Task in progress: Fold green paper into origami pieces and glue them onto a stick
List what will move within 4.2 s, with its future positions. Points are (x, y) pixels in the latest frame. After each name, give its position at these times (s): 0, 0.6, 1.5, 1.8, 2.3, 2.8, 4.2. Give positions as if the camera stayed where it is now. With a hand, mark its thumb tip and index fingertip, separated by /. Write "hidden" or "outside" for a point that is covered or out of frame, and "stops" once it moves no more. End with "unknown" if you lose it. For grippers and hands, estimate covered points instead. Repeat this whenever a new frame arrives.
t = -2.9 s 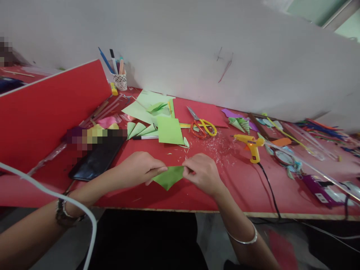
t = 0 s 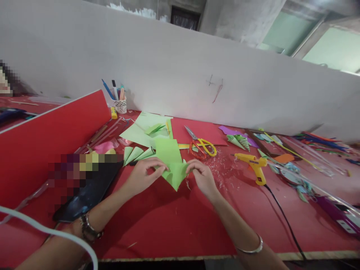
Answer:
green origami paper: (175, 173) (176, 190) (171, 182) (167, 196) (183, 163) (167, 167) (173, 164)
left hand: (163, 167)/(168, 170) (175, 179)/(171, 184) (166, 173)/(167, 175) (168, 180)/(166, 187) (153, 159)/(157, 157) (168, 173)/(172, 158) (168, 171)/(167, 159)
right hand: (195, 171)/(189, 172) (180, 179)/(179, 186) (178, 177)/(178, 183) (173, 183)/(178, 192) (194, 161)/(194, 170) (173, 184)/(171, 165) (186, 169)/(188, 173)

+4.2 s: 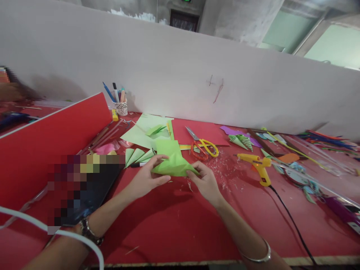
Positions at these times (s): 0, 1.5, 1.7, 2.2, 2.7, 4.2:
green origami paper: (174, 165) (176, 165) (176, 168) (171, 173) (172, 176) (179, 179)
left hand: (169, 173)/(168, 160) (173, 173)/(171, 180) (174, 177)/(173, 182) (176, 181)/(177, 175) (181, 187)/(185, 176) unknown
right hand: (187, 170)/(190, 174) (180, 176)/(178, 175) (179, 177)/(178, 179) (177, 181)/(177, 180) (177, 183)/(178, 178) (179, 177)/(184, 179)

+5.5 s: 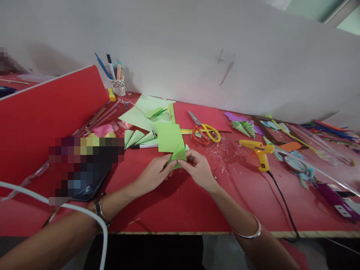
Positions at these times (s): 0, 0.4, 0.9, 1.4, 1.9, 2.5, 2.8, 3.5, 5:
green origami paper: (179, 154) (179, 156) (180, 155) (178, 160) (175, 161) (174, 163) (173, 164) (170, 166) (172, 168)
left hand: (177, 161)/(173, 171) (179, 164)/(180, 168) (178, 161)/(175, 173) (178, 159)/(177, 169) (176, 158)/(175, 169) (176, 157)/(175, 172) (178, 160)/(177, 170) (183, 166)/(178, 180) (179, 160)/(184, 179)
right hand: (179, 161)/(182, 162) (181, 158)/(185, 163) (179, 160)/(184, 161) (178, 162)/(181, 149) (179, 159)/(179, 177) stops

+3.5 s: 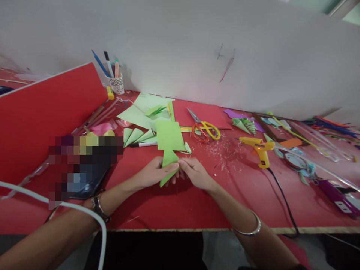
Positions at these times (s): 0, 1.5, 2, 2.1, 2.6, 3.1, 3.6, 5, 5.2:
green origami paper: (169, 164) (171, 166) (171, 160) (171, 160) (174, 159) (176, 159) (172, 154) (179, 155) (178, 155)
left hand: (181, 164)/(177, 178) (177, 158)/(183, 177) (172, 151)/(163, 166) (171, 151)/(165, 165) (174, 159)/(176, 165) (174, 164)/(175, 168) (174, 159)/(172, 163) (175, 159)/(172, 162) (175, 158)/(172, 147)
right hand: (178, 160)/(179, 176) (178, 159)/(180, 174) (174, 168)/(176, 145) (173, 169)/(172, 151) (177, 160)/(175, 156) (180, 163)/(174, 147) (177, 161)/(176, 158) stops

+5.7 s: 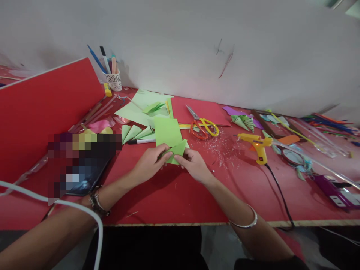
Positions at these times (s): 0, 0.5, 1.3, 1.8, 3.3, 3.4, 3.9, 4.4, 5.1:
green origami paper: (177, 151) (174, 155) (170, 154) (171, 147) (173, 162) (171, 160) (172, 160) (172, 153) (171, 154)
left hand: (172, 153)/(166, 160) (173, 154)/(165, 164) (174, 154)/(168, 164) (173, 154)/(173, 157) (175, 156)/(166, 164) (174, 155)/(166, 163) (174, 153)/(164, 164) (171, 150)/(164, 165) (177, 161)/(169, 172)
right hand: (174, 156)/(173, 156) (172, 158)/(176, 166) (174, 156)/(179, 168) (179, 150)/(176, 149) (176, 154)/(178, 151) (175, 154)/(177, 158) (181, 152)/(175, 147) (177, 158)/(174, 156) (175, 155)/(180, 154)

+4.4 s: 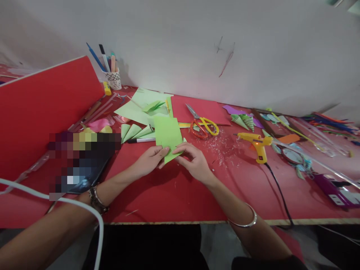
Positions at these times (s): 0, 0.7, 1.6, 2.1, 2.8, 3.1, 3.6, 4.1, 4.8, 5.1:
left hand: (171, 149)/(164, 164) (177, 160)/(169, 171) (176, 156)/(169, 165) (176, 158)/(168, 174) (179, 163)/(174, 177) (171, 150)/(164, 167) (173, 154)/(166, 168) (172, 151)/(163, 161) (176, 159)/(176, 149) (170, 157)/(174, 144)
right hand: (177, 157)/(174, 155) (175, 154)/(179, 153) (176, 151)/(174, 165) (169, 165)/(167, 178) (176, 154)/(175, 168) (180, 150)/(175, 162) (175, 157)/(175, 169) (176, 154)/(174, 173) (174, 158)/(174, 149) (175, 158)/(179, 148)

